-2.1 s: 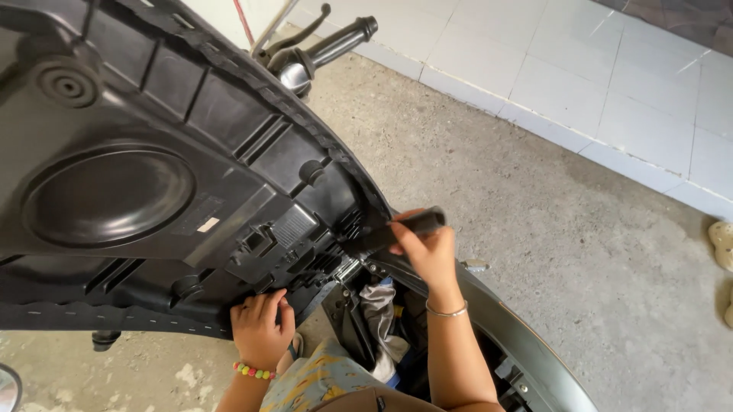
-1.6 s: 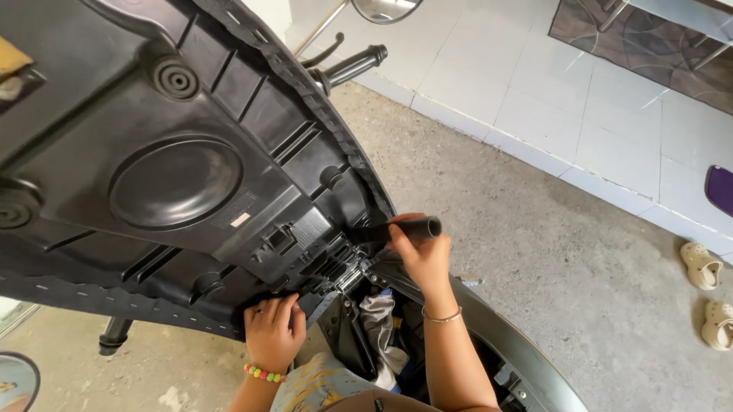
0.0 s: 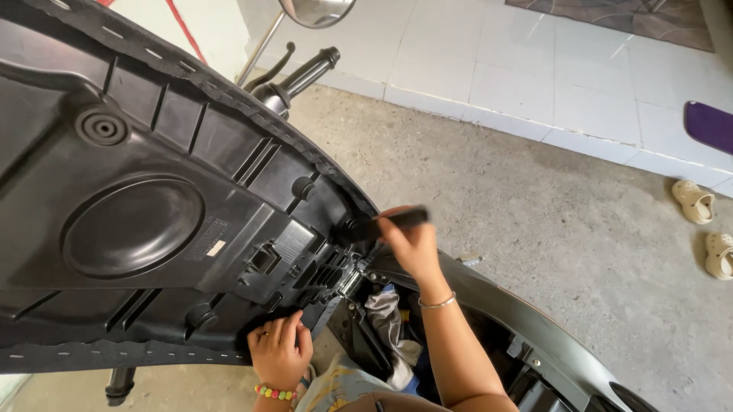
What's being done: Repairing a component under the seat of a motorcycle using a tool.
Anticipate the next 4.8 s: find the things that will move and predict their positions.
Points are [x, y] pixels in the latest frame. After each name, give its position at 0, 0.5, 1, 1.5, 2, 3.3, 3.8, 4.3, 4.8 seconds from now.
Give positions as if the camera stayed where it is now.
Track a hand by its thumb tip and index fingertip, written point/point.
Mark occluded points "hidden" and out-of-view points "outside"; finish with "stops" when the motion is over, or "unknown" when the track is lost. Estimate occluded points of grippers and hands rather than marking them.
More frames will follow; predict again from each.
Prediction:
black tubular brush tool: [387, 223] [388, 211] [392, 234] [403, 232] [393, 224] [385, 236] [380, 237] [393, 248] [387, 231]
left hand: [298, 322]/[300, 313] [297, 321]/[301, 312] [298, 317]/[300, 309] [295, 317]/[299, 309] [296, 320]/[299, 311] [307, 315]/[303, 300] [304, 316]/[293, 301] [301, 311]/[289, 297] [301, 310]/[288, 297]
right hand: [391, 220]/[390, 215] [381, 220]/[378, 211] [392, 227]/[399, 218] [400, 231]/[401, 222] [390, 220]/[388, 214] [374, 239]/[372, 226] [381, 241]/[379, 227] [391, 247]/[388, 235] [386, 234]/[381, 224]

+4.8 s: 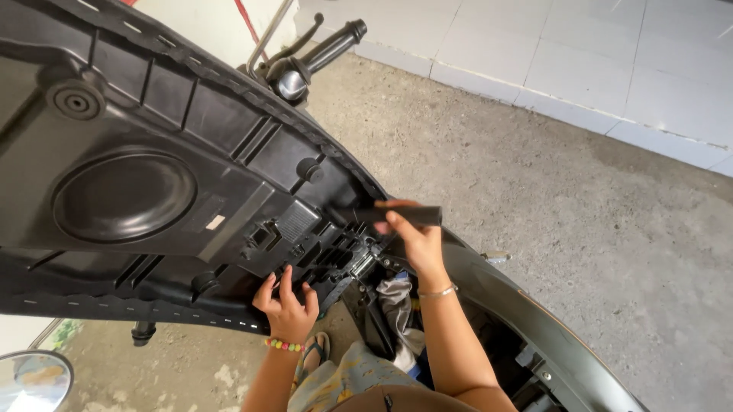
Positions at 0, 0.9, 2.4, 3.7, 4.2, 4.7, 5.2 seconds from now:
black tubular brush tool: [389, 215] [408, 245] [381, 268] [392, 246] stops
right hand: [387, 218]/[384, 207] [403, 240]/[403, 237] [371, 272]/[367, 254] [380, 252]/[380, 237] stops

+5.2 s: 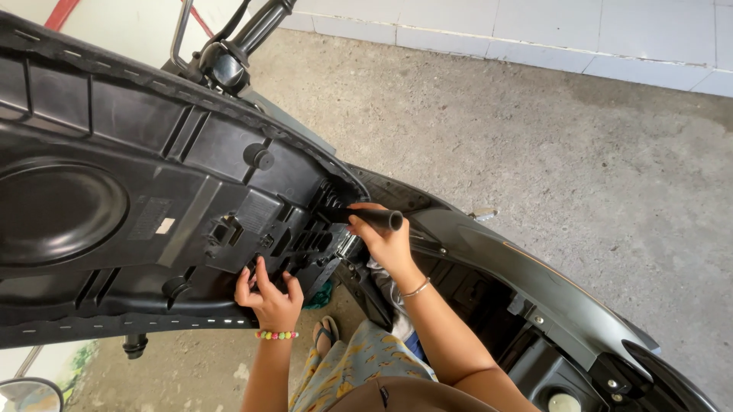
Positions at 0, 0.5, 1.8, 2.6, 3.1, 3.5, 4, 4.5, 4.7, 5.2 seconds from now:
black tubular brush tool: [366, 216] [363, 232] [359, 228] [372, 218] [376, 202] [377, 203] [373, 213] [358, 236] [369, 231] [383, 223]
right hand: [351, 221]/[351, 209] [356, 228]/[355, 214] [348, 230]/[350, 217] [357, 225]/[358, 211] [362, 203]/[362, 197] [366, 202]/[365, 198] [363, 213]/[363, 203] [358, 244]/[348, 224] [364, 226]/[365, 212] [373, 223]/[374, 213]

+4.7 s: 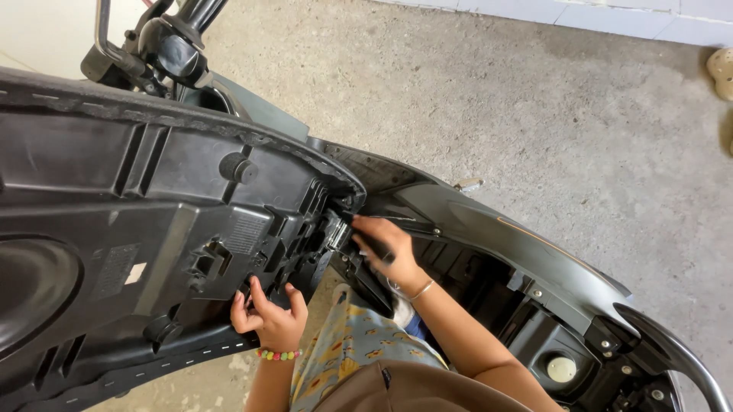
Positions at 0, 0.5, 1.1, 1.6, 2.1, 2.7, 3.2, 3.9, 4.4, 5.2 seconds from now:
black tubular brush tool: [366, 237] [379, 224] [366, 209] [370, 218] [373, 228] [378, 210] [371, 230] [381, 250] [360, 246] [361, 232]
right hand: [360, 231]/[361, 216] [369, 225]/[369, 213] [359, 212]/[357, 203] [362, 220]/[361, 208] [358, 228]/[357, 215] [368, 209]/[367, 201] [359, 234]/[365, 223] [386, 262]/[391, 247] [358, 262]/[360, 242] [360, 238]/[367, 223]

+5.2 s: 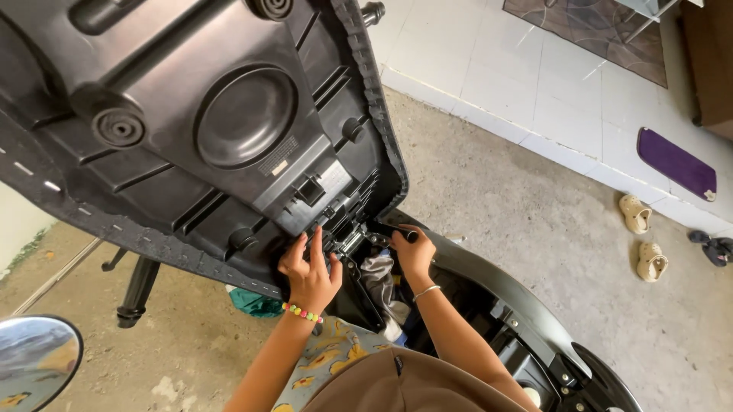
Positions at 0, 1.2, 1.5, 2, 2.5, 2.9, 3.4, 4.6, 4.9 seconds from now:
black tubular brush tool: [393, 231] [395, 225] [397, 229] [408, 240] [397, 229] [401, 233] [406, 232] [396, 230] [393, 230]
right hand: [392, 236]/[399, 226] [400, 220]/[400, 219] [399, 224]/[402, 223] [415, 237]/[416, 238] [404, 225]/[404, 224] [406, 227]/[406, 227] [414, 230]/[415, 229] [401, 227]/[403, 224] [394, 230]/[401, 226]

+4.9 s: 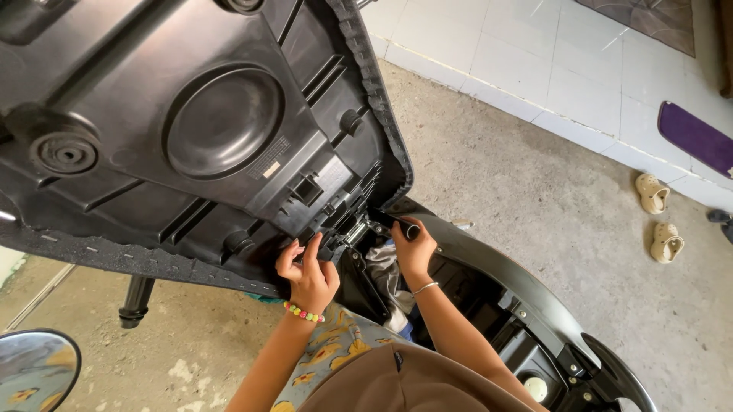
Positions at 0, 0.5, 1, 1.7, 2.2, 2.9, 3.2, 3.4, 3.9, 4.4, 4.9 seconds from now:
black tubular brush tool: [394, 223] [385, 234] [390, 236] [386, 236] [386, 240] [376, 238] [376, 239] [381, 237] [389, 246] [387, 247] [379, 247]
right hand: [394, 223]/[402, 218] [383, 241]/[387, 227] [385, 241]/[398, 236] [385, 238]/[399, 235] [385, 242]/[396, 238] [376, 243]/[384, 233] [376, 244]/[383, 231] [383, 245]/[390, 231] [391, 254]/[398, 245] [389, 258]/[397, 250] [379, 255]/[387, 244]

